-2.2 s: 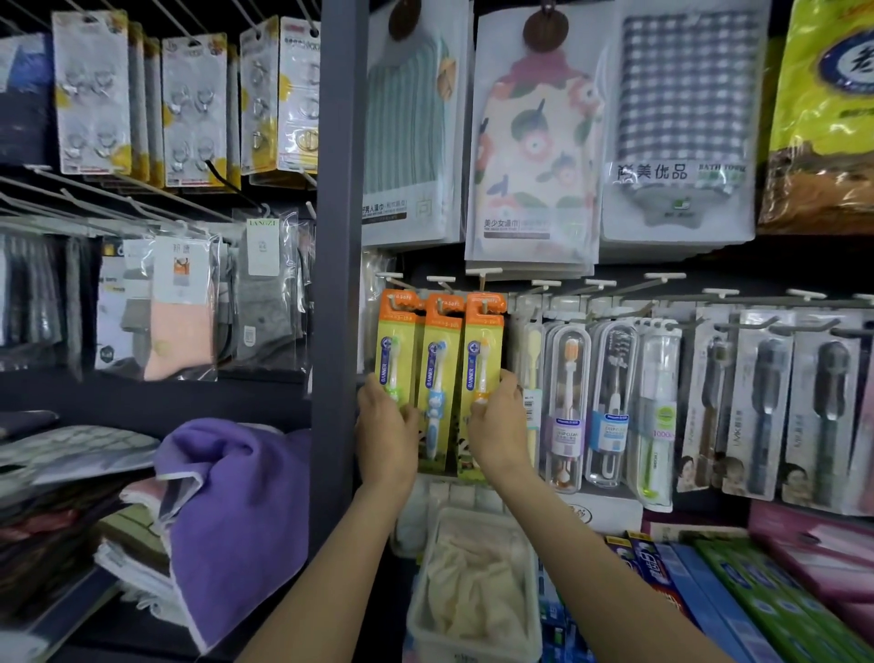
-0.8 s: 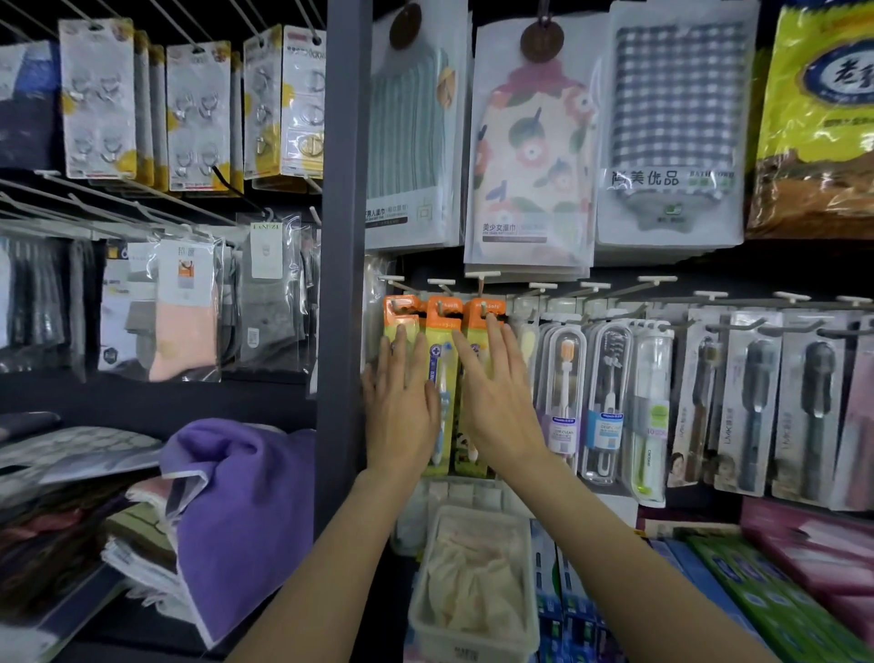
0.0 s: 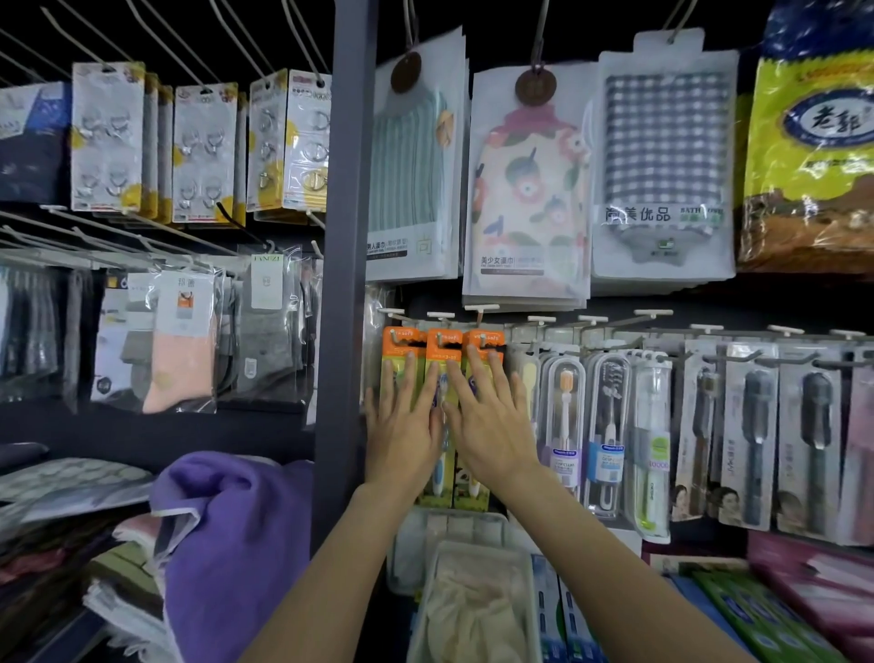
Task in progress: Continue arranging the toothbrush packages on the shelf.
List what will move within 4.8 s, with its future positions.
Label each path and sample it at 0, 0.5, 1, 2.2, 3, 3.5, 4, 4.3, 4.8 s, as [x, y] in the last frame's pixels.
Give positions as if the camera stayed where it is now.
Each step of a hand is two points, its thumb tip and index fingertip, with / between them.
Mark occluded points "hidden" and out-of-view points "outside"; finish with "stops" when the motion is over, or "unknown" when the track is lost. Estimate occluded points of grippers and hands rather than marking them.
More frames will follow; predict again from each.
left hand: [438, 397]/[428, 353] [439, 395]/[426, 352] [425, 468]/[423, 424] [481, 522]/[488, 481] [459, 451]/[454, 397] [477, 419]/[465, 381] [462, 418]/[452, 383] [430, 417]/[403, 371] [431, 404]/[415, 358]
right hand: [450, 399]/[451, 350] [448, 393]/[453, 353] [512, 454]/[515, 421] [523, 462]/[529, 461] [524, 450]/[537, 424] [487, 427]/[488, 381] [493, 437]/[488, 380] [484, 447]/[466, 390] [479, 447]/[461, 387]

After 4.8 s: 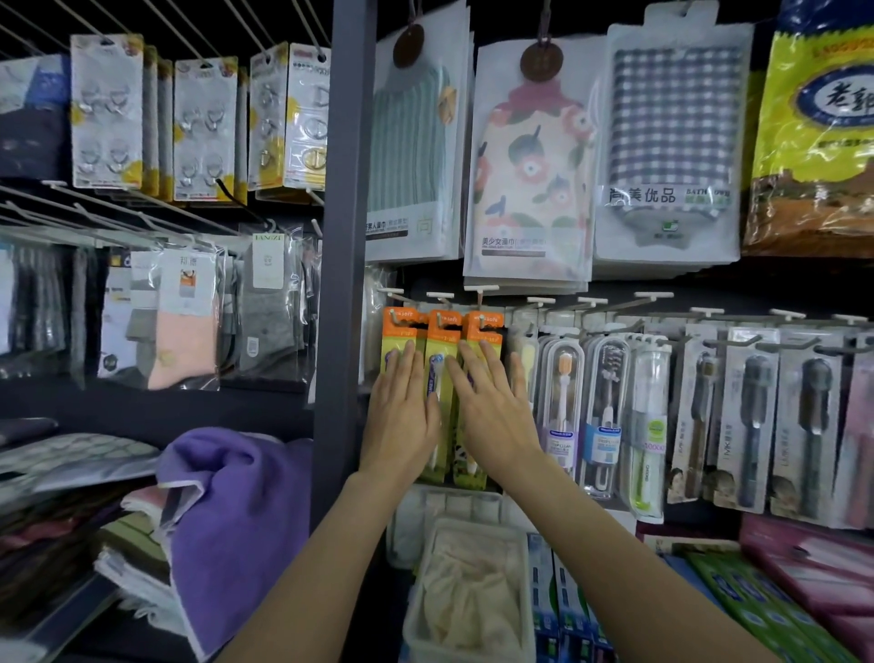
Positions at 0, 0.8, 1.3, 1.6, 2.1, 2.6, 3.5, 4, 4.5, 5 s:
left hand: [430, 384]/[414, 338] [506, 457]/[519, 414] [518, 447]/[526, 407] [508, 450]/[519, 409] [516, 453]/[522, 413] [532, 459]/[531, 422] [545, 489]/[568, 448] [542, 479]/[566, 436] [560, 500]/[580, 443] [560, 499]/[589, 448]
right hand: [477, 427]/[460, 368] [563, 428]/[592, 399] [531, 418]/[565, 411] [540, 412]/[565, 413] [542, 421]/[570, 425] [556, 436]/[586, 414] [585, 417]/[618, 410] [584, 420]/[609, 420] [601, 427]/[627, 427] [593, 439]/[623, 429]

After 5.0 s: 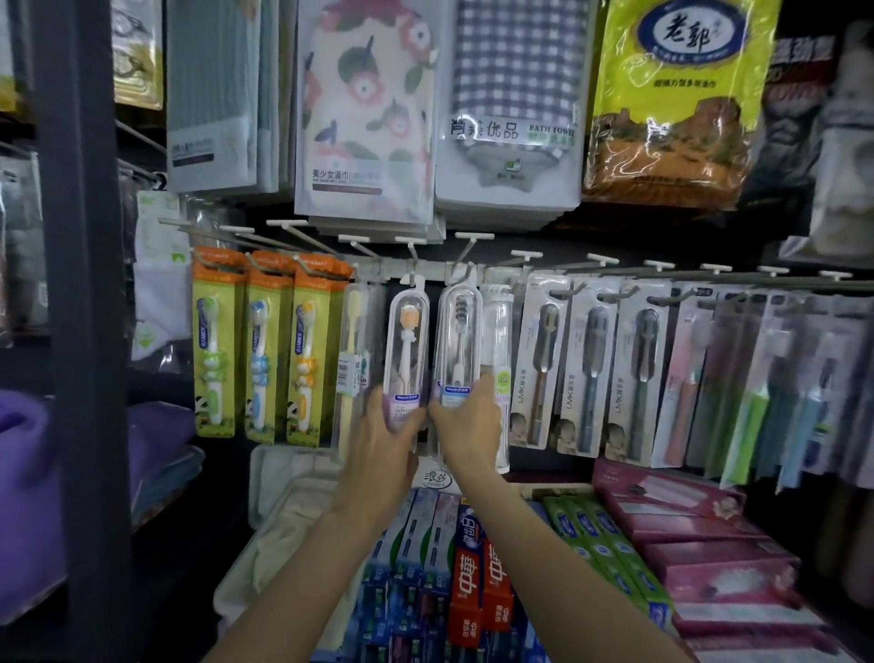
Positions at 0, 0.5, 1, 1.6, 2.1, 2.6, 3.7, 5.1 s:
left hand: [397, 453]/[428, 401] [395, 478]/[412, 415] [398, 494]/[417, 433] [454, 436]/[469, 385] [435, 437]/[456, 393] [431, 441]/[463, 397] [413, 481]/[422, 415] [522, 402]/[480, 367]
right hand: [433, 391]/[467, 381] [432, 438]/[458, 430] [485, 424]/[501, 401] [467, 407]/[492, 395] [479, 401]/[498, 403] [467, 405]/[489, 413] [493, 429]/[514, 428] [531, 390]/[555, 385]

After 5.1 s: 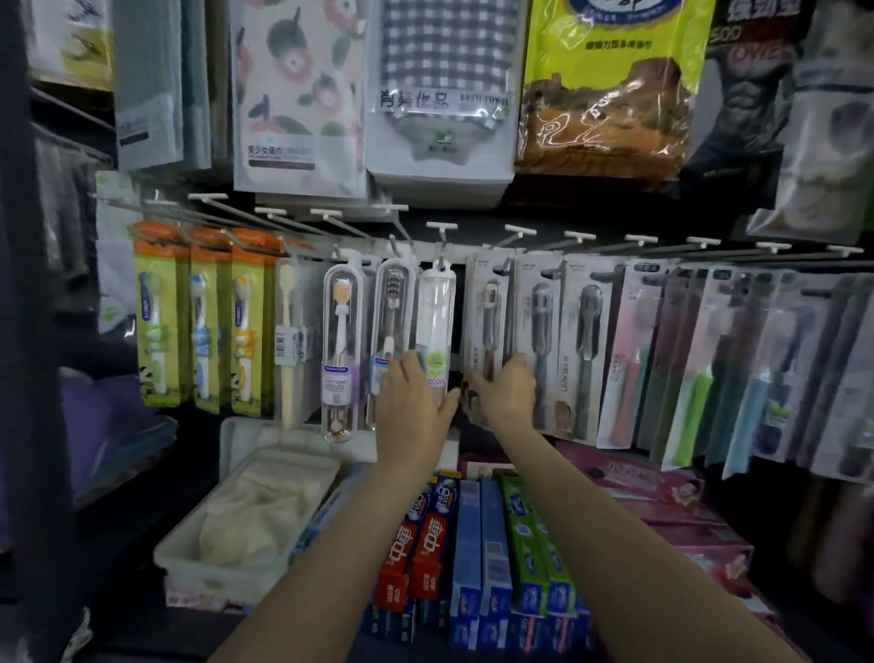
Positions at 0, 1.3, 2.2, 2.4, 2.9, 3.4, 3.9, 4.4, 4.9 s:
white card pack with brown toothbrush: [485, 338] [490, 351] [494, 352] [490, 351] [503, 344] [490, 343] stops
left hand: [452, 378]/[414, 343] [428, 385]/[401, 361] [446, 396]/[424, 363] [465, 384]/[459, 364] [485, 363]/[476, 330] [494, 391]/[458, 347] [500, 398]/[474, 369] [487, 405]/[478, 381] [446, 530]/[450, 499]
right hand: [474, 368]/[502, 363] [464, 370]/[489, 363] [473, 415]/[487, 391] [467, 419]/[483, 402] [538, 361]/[542, 353] [495, 373]/[499, 360] [477, 378]/[465, 375] [481, 397]/[476, 398] [466, 511]/[473, 509]

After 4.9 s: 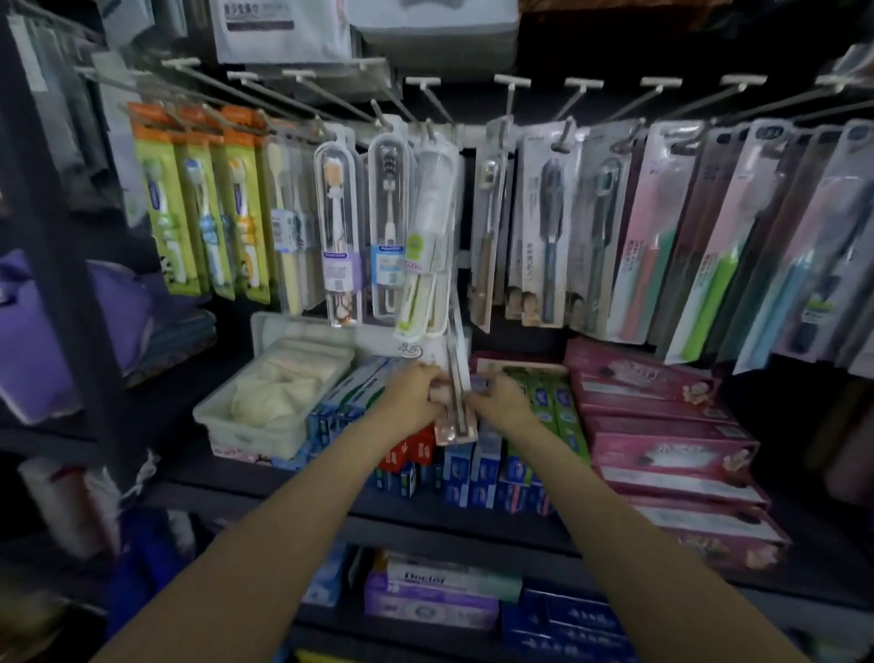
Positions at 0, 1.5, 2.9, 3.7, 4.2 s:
white card pack with brown toothbrush: [489, 226] [489, 226] [489, 238] [467, 204] [463, 202]
left hand: [440, 407]/[447, 382] [442, 248]/[442, 220] [505, 273]/[468, 258] [468, 273]/[420, 229] [450, 276]/[410, 228]
right hand: [461, 392]/[469, 392] [507, 264]/[528, 253] [469, 298]/[471, 284] [495, 276]/[512, 266] [477, 275]/[496, 268]

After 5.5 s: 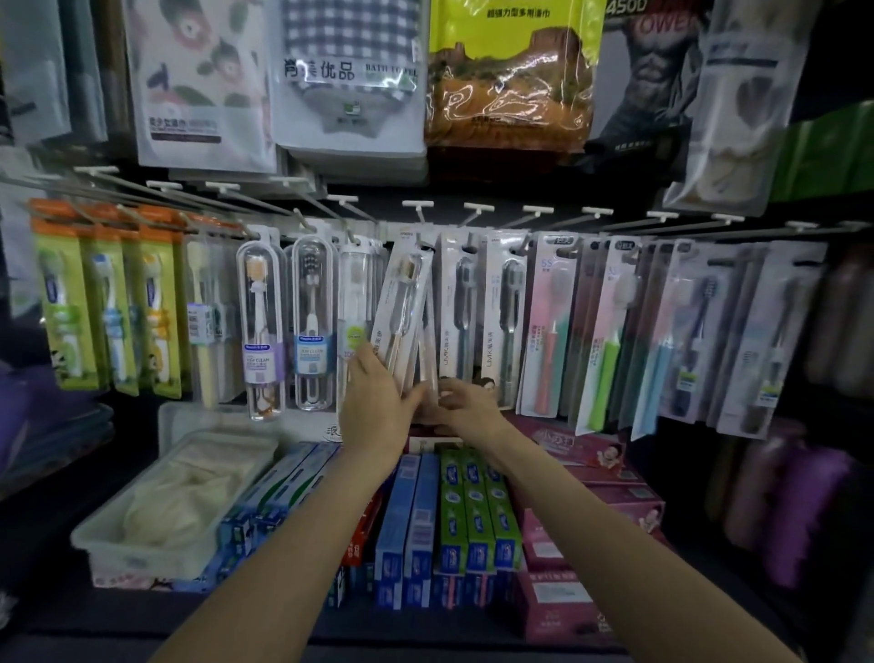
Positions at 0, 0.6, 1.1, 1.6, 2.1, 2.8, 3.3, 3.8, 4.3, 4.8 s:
white card pack with blue-grey toothbrush: [460, 319] [460, 319] [455, 318] [460, 320] [461, 326] [454, 319] [456, 325] [457, 326] [448, 320] [436, 320]
left hand: [425, 378]/[368, 338] [410, 382]/[361, 344] [401, 380]/[353, 341] [418, 378]/[375, 348] [425, 377]/[379, 349] [410, 331]/[388, 316] [423, 294]/[424, 249] [419, 301]/[424, 255] [336, 326]/[346, 282] [132, 343]/[136, 310]
right hand: [422, 411]/[423, 395] [463, 369]/[476, 362] [440, 361]/[471, 350] [453, 366]/[459, 363] [455, 380]/[462, 366] [454, 317]/[481, 284] [457, 261]/[482, 234] [457, 267]/[483, 232] [412, 300]/[431, 257] [218, 357]/[179, 306]

